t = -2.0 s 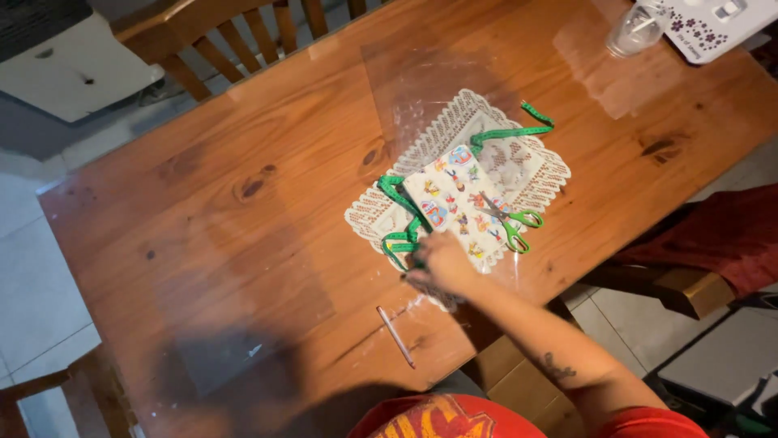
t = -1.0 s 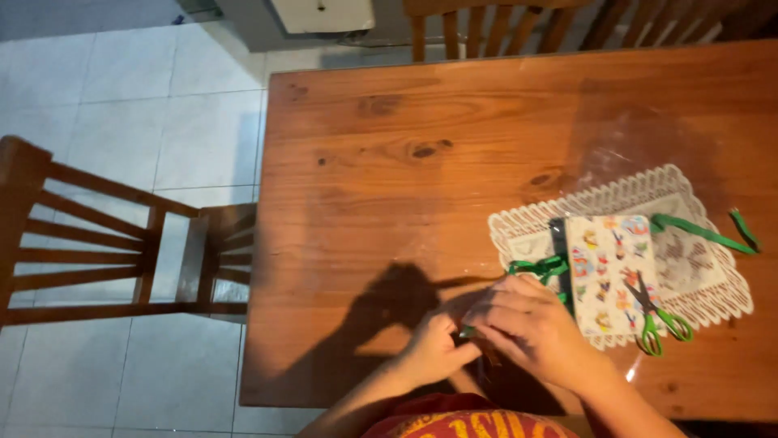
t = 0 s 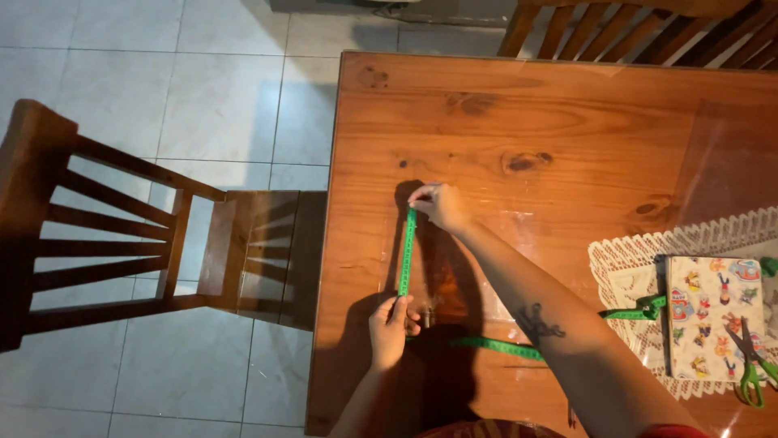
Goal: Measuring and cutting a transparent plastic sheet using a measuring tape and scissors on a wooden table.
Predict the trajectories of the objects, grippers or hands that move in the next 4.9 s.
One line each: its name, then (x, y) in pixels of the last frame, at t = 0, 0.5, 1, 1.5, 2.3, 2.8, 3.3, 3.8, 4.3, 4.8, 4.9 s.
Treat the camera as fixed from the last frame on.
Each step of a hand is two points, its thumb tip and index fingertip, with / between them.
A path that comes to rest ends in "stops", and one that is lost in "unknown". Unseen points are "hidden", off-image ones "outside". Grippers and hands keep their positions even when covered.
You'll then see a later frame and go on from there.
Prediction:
green measuring tape: (504, 348) (473, 329) (470, 327) (468, 322) (469, 324) (615, 311) (599, 319) stops
left hand: (402, 299)/(412, 299) (402, 293)/(411, 299) (399, 320)/(403, 335) (405, 318)/(410, 337) (401, 325)/(400, 330) (442, 312)/(440, 296) (431, 322)/(434, 305) (400, 332)/(406, 307) (385, 330)/(391, 308) (438, 337)/(439, 302) (461, 349)/(458, 309)
right hand: (411, 203)/(411, 204) (403, 202)/(407, 200) (404, 203)/(406, 198) (408, 203)/(407, 199) (405, 213)/(411, 206) (540, 296)/(552, 287) (444, 332)/(437, 307) (488, 346)/(491, 317) (524, 350)/(532, 323) (485, 346)/(491, 312) (465, 347)/(469, 312)

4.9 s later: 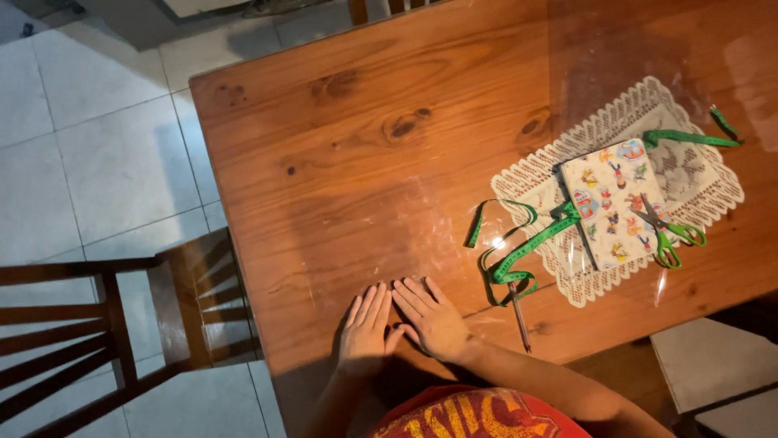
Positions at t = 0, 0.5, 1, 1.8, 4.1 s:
smaller clear plastic sheet: hidden hidden hidden (656, 79) (687, 55)
left hand: (401, 328)/(387, 292) (342, 342)/(334, 313) (381, 262)/(366, 235) (397, 262)/(389, 230) (425, 294)/(419, 285)
right hand: (399, 326)/(393, 292) (449, 314)/(451, 280) (393, 271)/(392, 241) (417, 273)/(414, 244) (587, 110)/(588, 68)

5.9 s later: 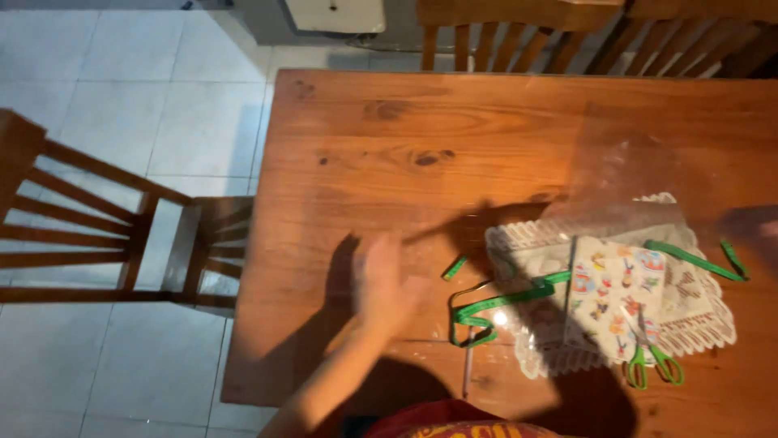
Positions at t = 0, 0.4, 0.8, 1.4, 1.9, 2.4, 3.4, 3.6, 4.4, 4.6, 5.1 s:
pen: (468, 365) (468, 365) (468, 365) (468, 365) (468, 365) (468, 365) (468, 365) (468, 365) (468, 365) (468, 365) (483, 352)
smaller clear plastic sheet: (620, 195) (455, 223) (349, 234) (349, 233) (350, 231) (351, 232) (346, 230) (351, 231) (355, 232) (363, 230) (363, 230)
left hand: (426, 286)/(402, 240) (416, 276)/(422, 268) (311, 240)/(318, 239) (295, 255)/(291, 253) (292, 258)/(292, 258) (292, 262)/(289, 261) (295, 282)/(297, 253) (294, 282)/(299, 255) (373, 287)/(384, 267) (403, 306)/(417, 285) (407, 313)/(421, 290)
right hand: (703, 268)/(679, 259) (462, 240)/(447, 242) (402, 262)/(435, 254) (407, 267)/(412, 270) (406, 266)/(408, 269) (400, 267)/(404, 270) (396, 267)/(401, 271) (401, 269)/(408, 273) (414, 286)/(420, 284) (416, 302)/(421, 289) (470, 371)/(480, 370)

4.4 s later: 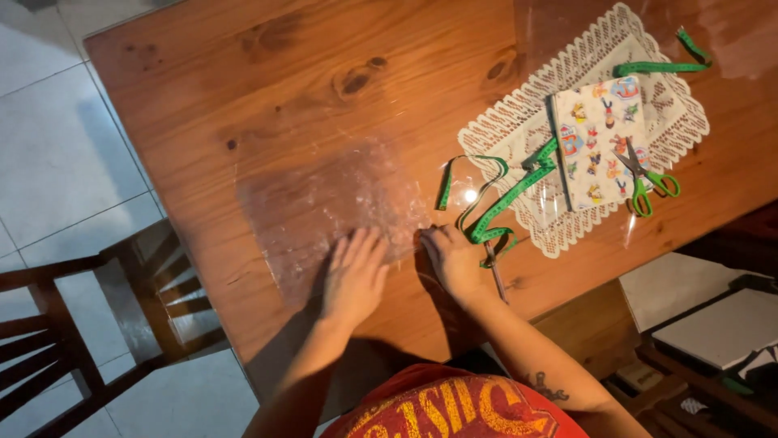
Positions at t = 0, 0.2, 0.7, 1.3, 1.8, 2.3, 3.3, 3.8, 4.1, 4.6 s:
green-handled scissors: (639, 174) (639, 174) (639, 174) (639, 174) (645, 178) (661, 173) (451, 288) (447, 284) (444, 281) (441, 276)
pen: (496, 273) (496, 273) (512, 261) (546, 210) (568, 196) stops
left hand: (383, 266)/(383, 239) (422, 266)/(425, 238) (429, 270)/(432, 240) (424, 198)/(409, 158) (425, 213)/(414, 175) (419, 223)/(403, 188) stops
right hand: (421, 238)/(424, 233) (433, 254)/(431, 239) (511, 287)/(517, 279) (548, 226)/(553, 221) (634, 192)/(649, 182) (649, 204)/(664, 196) (453, 292)/(447, 319) (446, 290)/(445, 314) (436, 290)/(449, 308) (436, 290)/(450, 309)

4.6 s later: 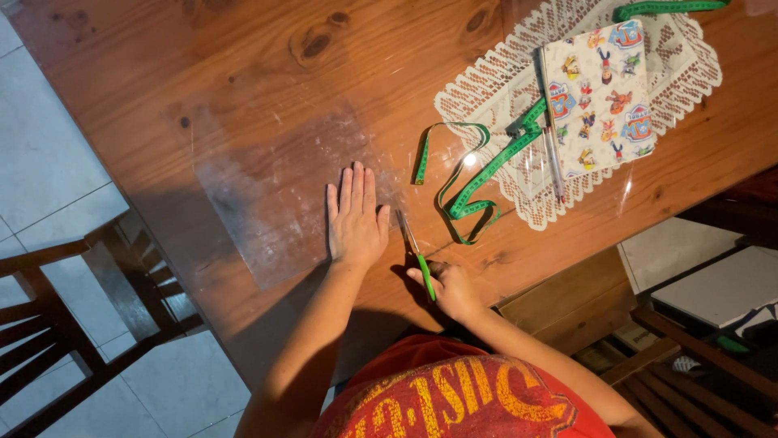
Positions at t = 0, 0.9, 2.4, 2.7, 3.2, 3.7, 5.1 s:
green-handled scissors: (419, 257) (421, 254) (415, 240) (416, 240) (415, 236) (413, 233) (406, 222)
right hand: (411, 273)/(428, 291) (409, 266)/(427, 286) (404, 256)/(419, 270) (406, 256)/(417, 268) (405, 252)/(419, 267) (402, 247)/(416, 265) (397, 236)/(411, 252)

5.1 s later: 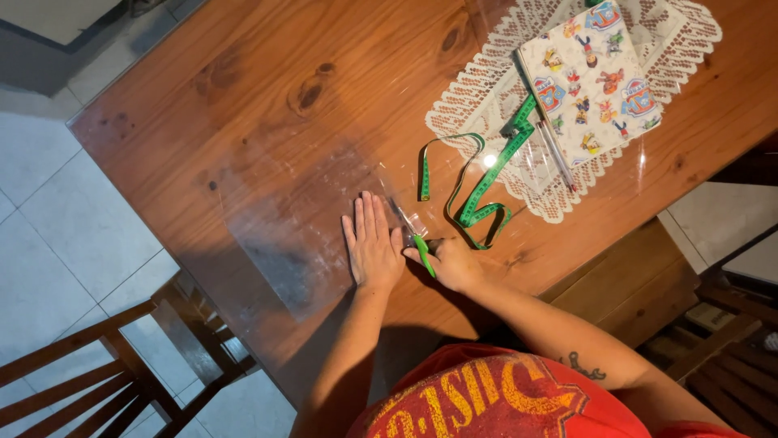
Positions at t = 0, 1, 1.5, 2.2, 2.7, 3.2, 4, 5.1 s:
green-handled scissors: (417, 238) (412, 232) (409, 227) (406, 222) (402, 217) (402, 216) (399, 216) (387, 207)
left hand: (398, 228)/(376, 198) (398, 229)/(380, 197) (398, 230)/(381, 197) (392, 233)/(375, 200) (385, 239)/(369, 206) (413, 258)/(404, 250) (427, 268)/(412, 234) (429, 265)/(414, 234)
right hand: (414, 253)/(430, 266) (410, 245)/(429, 261) (408, 243)/(426, 258) (401, 235)/(421, 253) (398, 228)/(419, 248) (398, 230)/(416, 254) (401, 230)/(417, 247) (381, 213)/(408, 238)

